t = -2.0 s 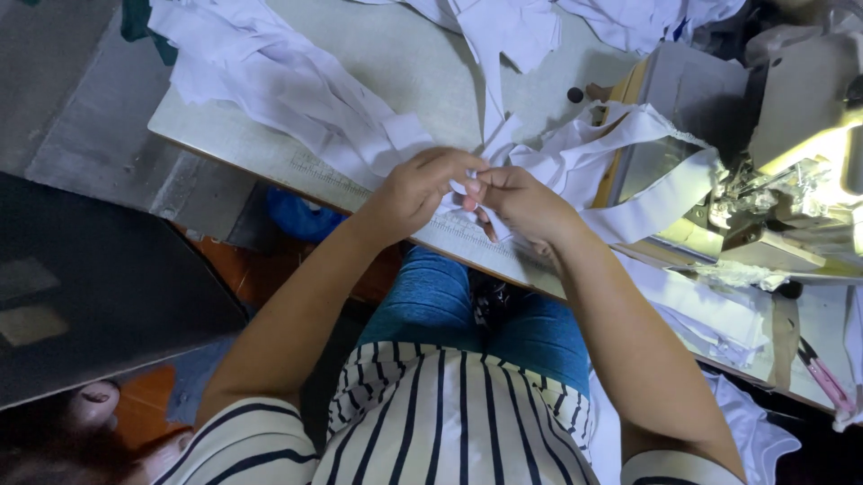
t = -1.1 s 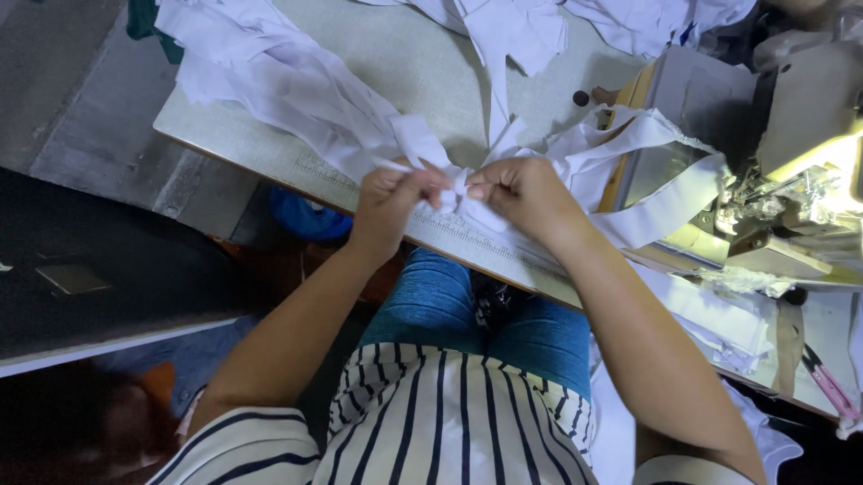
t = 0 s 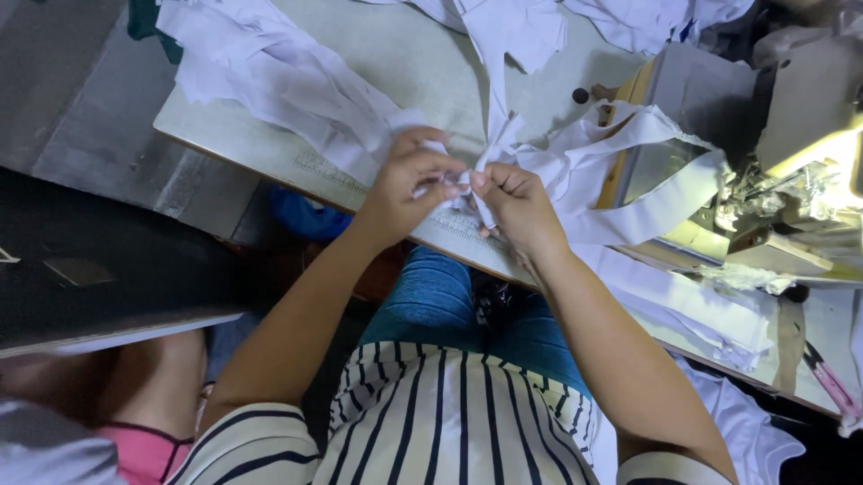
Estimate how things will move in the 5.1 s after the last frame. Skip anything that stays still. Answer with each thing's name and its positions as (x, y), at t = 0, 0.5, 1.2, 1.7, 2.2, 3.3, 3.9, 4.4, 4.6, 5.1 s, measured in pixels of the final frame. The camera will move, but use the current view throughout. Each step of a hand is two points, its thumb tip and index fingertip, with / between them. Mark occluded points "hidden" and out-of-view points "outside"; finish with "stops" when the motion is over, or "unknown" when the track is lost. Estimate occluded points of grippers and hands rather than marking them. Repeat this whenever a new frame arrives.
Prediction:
knotted bundle of white fabric strips: (438, 168) (426, 157) (435, 154) (444, 154) (458, 173) (462, 188) stops
white fabric strip: hidden hidden hidden hidden hidden (767, 322) (715, 324) (715, 305) (715, 335) (696, 333)
left hand: (461, 186)/(459, 158) (447, 185)/(459, 186) (457, 192)/(459, 179) (472, 184)/(461, 180) (408, 180)/(414, 184) (791, 329)/(783, 334) (722, 320)/(719, 328) (762, 333)/(767, 341) (774, 341)/(775, 336) (749, 341)/(754, 334)
right hand: (469, 175)/(463, 189) (467, 188)/(465, 188) (463, 184)/(459, 181) (450, 179)/(440, 178) (486, 217)/(490, 202) (765, 353)/(762, 356) (728, 320)/(740, 314) (736, 345)/(745, 328) (733, 349)/(740, 336) (722, 342)/(727, 336)

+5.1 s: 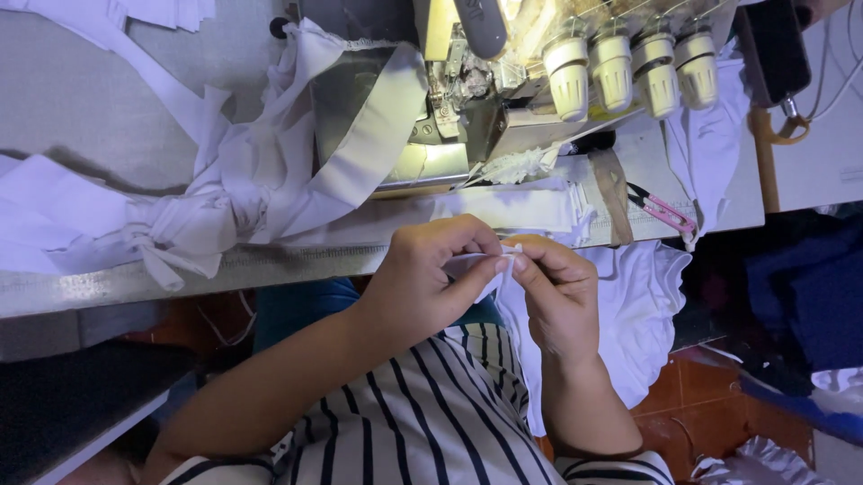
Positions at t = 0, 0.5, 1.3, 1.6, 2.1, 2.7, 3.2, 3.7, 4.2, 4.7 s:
white fabric strip: (469, 267) (473, 267) (470, 244) (439, 168) (429, 150) (384, 108) (351, 101) stops
white fabric strip: hidden hidden hidden hidden hidden (451, 201) (509, 197) (526, 200) (471, 230) (460, 244)
left hand: (502, 262)/(502, 252) (497, 262)/(498, 252) (467, 242)/(467, 190) (410, 146)/(429, 149) (422, 129)/(398, 117) (373, 81)/(391, 61) (480, 202)/(479, 206) (514, 236)/(522, 241) (460, 255)/(469, 269) (448, 278)/(450, 292)
right hand: (507, 257)/(509, 248) (520, 254)/(511, 250) (501, 234)/(515, 218) (473, 162)/(481, 150) (478, 139)/(473, 133) (613, 182)/(615, 185) (568, 212)/(579, 220) (563, 226)/(571, 223) (499, 265)/(512, 236) (510, 254)/(516, 251)

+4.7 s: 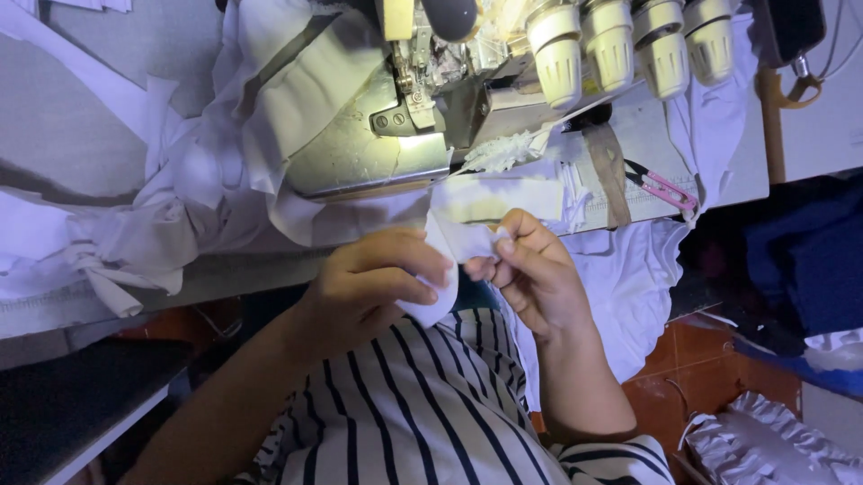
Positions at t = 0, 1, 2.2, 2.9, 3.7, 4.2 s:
white fabric strip: (442, 256) (486, 268) (476, 260) (403, 169) (402, 249) (402, 210)
left hand: (431, 294)/(434, 308) (507, 258)/(496, 263) (508, 256)/(506, 246) (400, 158)/(399, 133) (456, 268)/(461, 230) (401, 183)/(404, 151)
right hand: (500, 251)/(507, 247) (535, 257)/(556, 189) (518, 279)/(578, 187) (454, 159)/(477, 143) (481, 258)/(501, 208) (472, 178)/(484, 165)

